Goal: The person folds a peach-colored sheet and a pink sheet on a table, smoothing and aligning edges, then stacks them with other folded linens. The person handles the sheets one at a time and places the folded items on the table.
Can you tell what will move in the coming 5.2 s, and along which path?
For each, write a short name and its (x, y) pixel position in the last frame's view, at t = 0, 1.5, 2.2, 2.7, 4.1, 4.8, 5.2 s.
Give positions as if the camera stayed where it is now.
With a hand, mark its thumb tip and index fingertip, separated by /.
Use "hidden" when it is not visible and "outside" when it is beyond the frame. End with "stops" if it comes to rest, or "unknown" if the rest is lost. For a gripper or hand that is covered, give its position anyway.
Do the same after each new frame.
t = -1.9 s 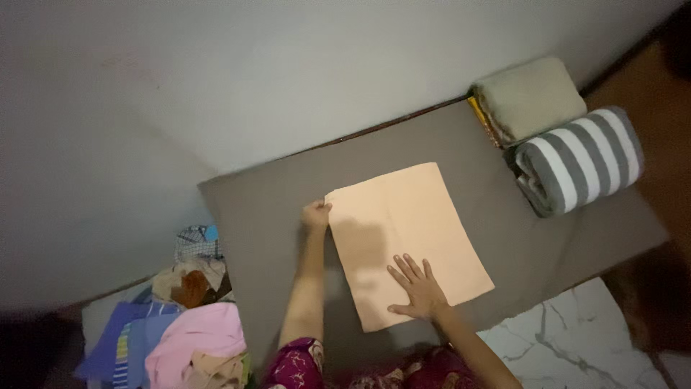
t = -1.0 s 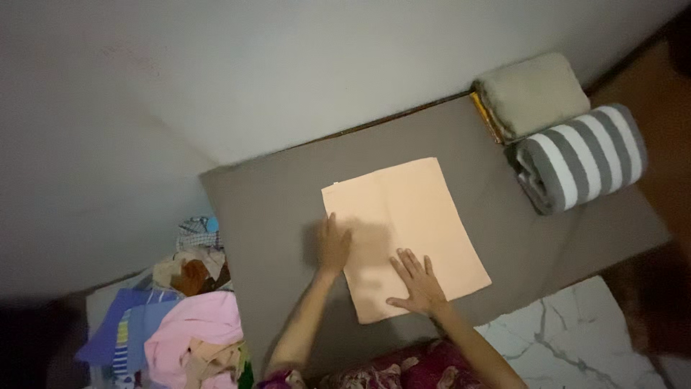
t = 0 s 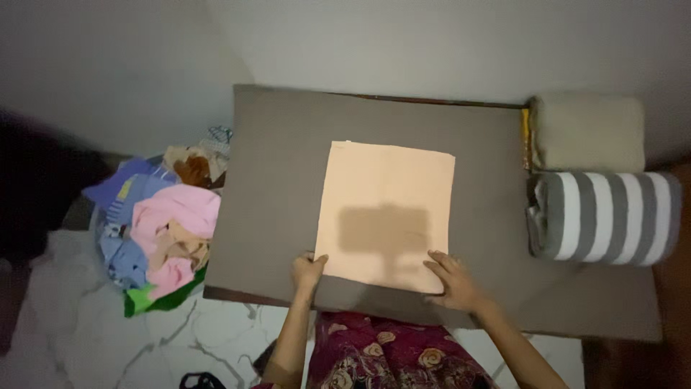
peach cloth: (385, 215) (390, 217) (389, 217) (392, 195) stops
left hand: (325, 258)/(320, 261) (318, 237)/(310, 233) (320, 252)/(331, 233) (324, 215)/(320, 224) (329, 204)/(317, 208) (326, 205)/(339, 190) (329, 206)/(338, 191)
right hand: (426, 299)/(425, 260) (457, 255)/(452, 243) (448, 270)/(438, 256) (444, 226)/(444, 235) (446, 227)/(447, 233) (461, 229)/(442, 209) (454, 237)/(441, 208)

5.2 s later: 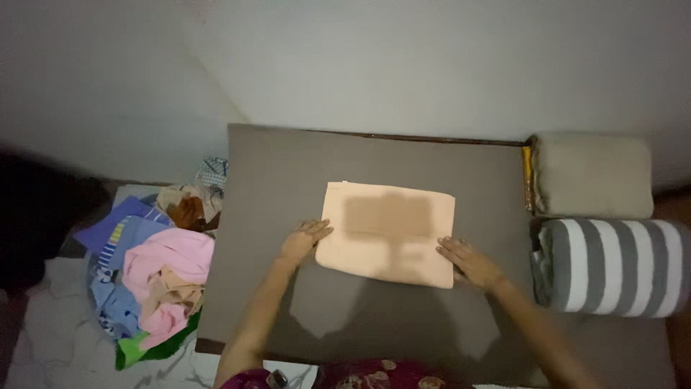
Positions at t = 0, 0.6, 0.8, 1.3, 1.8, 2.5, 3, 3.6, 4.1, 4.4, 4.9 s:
peach cloth: (388, 233) (390, 214) (391, 212) (392, 211) (393, 210) (390, 210) (391, 202) (382, 256) (378, 264) (378, 238) (379, 235)
left hand: (322, 242)/(332, 227) (327, 217)/(324, 214) (333, 200)/(326, 208) (332, 196)/(323, 203) (335, 194)/(328, 196) (345, 202)/(320, 201) (354, 188)/(341, 174) (393, 314)/(400, 302) (374, 335)/(387, 326) (381, 258)/(383, 245) (367, 243)/(362, 246)
right hand: (450, 277)/(436, 246) (451, 229)/(448, 227) (462, 204)/(446, 220) (452, 212)/(452, 216) (401, 226)/(408, 197) (399, 227)/(408, 199) (420, 224)/(442, 194) (412, 274)/(413, 242) (404, 300)/(386, 263) (393, 280)/(390, 261) (395, 248)/(396, 244)

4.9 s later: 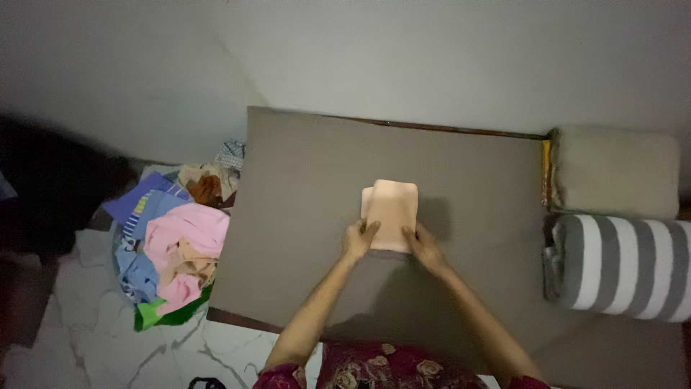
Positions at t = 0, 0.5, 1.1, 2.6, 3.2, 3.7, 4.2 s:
peach cloth: (390, 216) (386, 218) (385, 214) (395, 218) (439, 255) (448, 282) (469, 268)
left hand: (378, 224)/(372, 227) (372, 226)/(367, 227) (382, 230)/(376, 206) (384, 218)/(378, 214) (421, 252)/(417, 245) (431, 275)/(432, 259) (453, 263)/(456, 249)
right hand: (405, 228)/(406, 226) (405, 225)/(410, 227) (396, 236)/(397, 213) (411, 229)/(403, 230) (446, 270)/(458, 252) (455, 298)/(470, 291) (479, 279)/(489, 271)

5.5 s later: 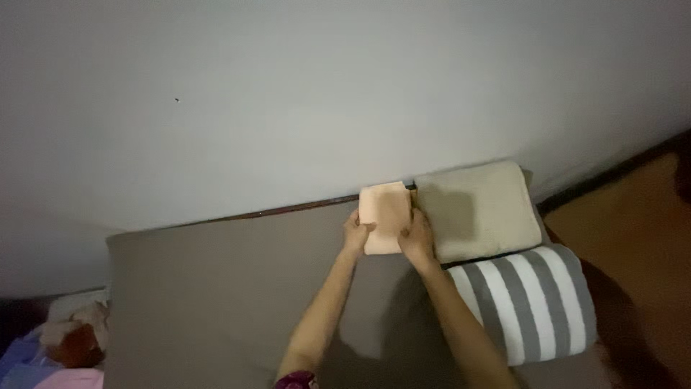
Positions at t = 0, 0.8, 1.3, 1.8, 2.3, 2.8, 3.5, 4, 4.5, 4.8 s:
pink cloth: (73, 379) (73, 379) (73, 379) (73, 379) (73, 379) (73, 379) (73, 379) (98, 360) (54, 388) outside
left hand: (373, 224)/(366, 209) (371, 221)/(369, 225) (329, 247)/(335, 255) (285, 328)/(272, 312) (267, 366)/(246, 350) (229, 374)/(211, 356) (119, 362)/(112, 360) (144, 333)/(145, 337) (97, 318)/(91, 315) (45, 330)/(48, 323)
right hand: (402, 227)/(413, 207) (384, 235)/(394, 209) (371, 250)/(382, 223) (328, 347)/(329, 307) (329, 349)/(330, 308) (290, 368)/(293, 326) (225, 381)/(223, 339) (205, 387)/(202, 343) (198, 371)/(195, 329) (134, 363)/(137, 311)

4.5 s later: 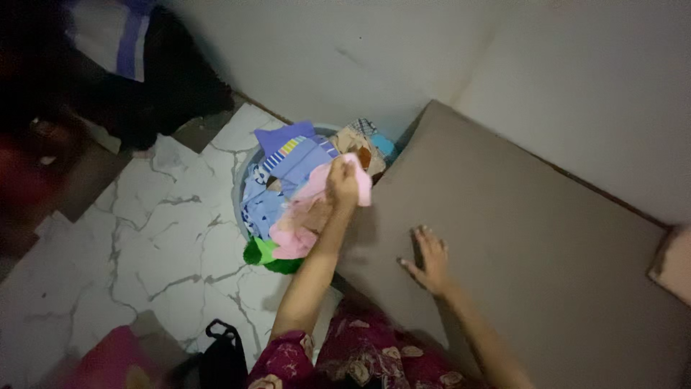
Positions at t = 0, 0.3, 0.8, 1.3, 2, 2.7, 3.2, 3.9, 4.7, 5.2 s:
pink cloth: (322, 194) (353, 201) (373, 196) (385, 182) (521, 159) (623, 352) (631, 356) (541, 290) (561, 294) (561, 295)
left hand: (351, 165)/(346, 159) (409, 156)/(409, 153) (376, 204)/(361, 186) (338, 218)/(324, 202) (367, 156)/(343, 154) (428, 247)/(412, 238) (443, 227)/(432, 224) (365, 233)/(359, 231) (385, 228)/(379, 224) (385, 233)/(380, 233)
right hand: (402, 262)/(417, 230) (408, 224)/(432, 188) (441, 172)/(429, 162) (456, 158)/(440, 144) (668, 155)/(639, 142) outside outside outside outside outside

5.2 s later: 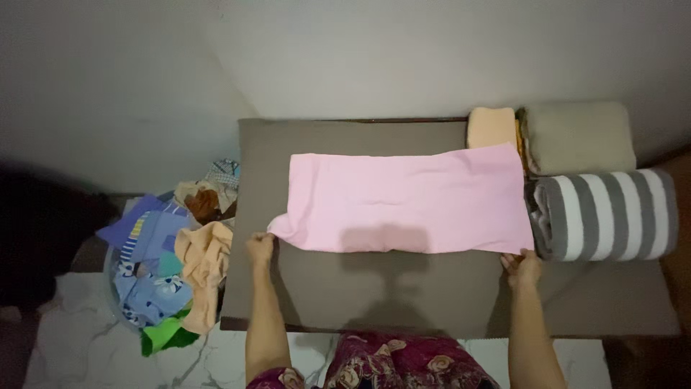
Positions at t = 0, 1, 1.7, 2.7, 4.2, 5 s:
pink cloth: (405, 202) (406, 204) (406, 203) (407, 198) (390, 205) (401, 220)
left hand: (271, 235)/(270, 236) (274, 236)/(269, 238) (271, 239)/(265, 237) (251, 232)/(244, 223) (244, 249)/(238, 242) (263, 282)/(258, 273)
right hand: (527, 248)/(522, 246) (515, 247)/(527, 247) (515, 249)/(530, 250) (538, 241)/(550, 240) (539, 261)/(540, 253) (541, 280)/(542, 271)

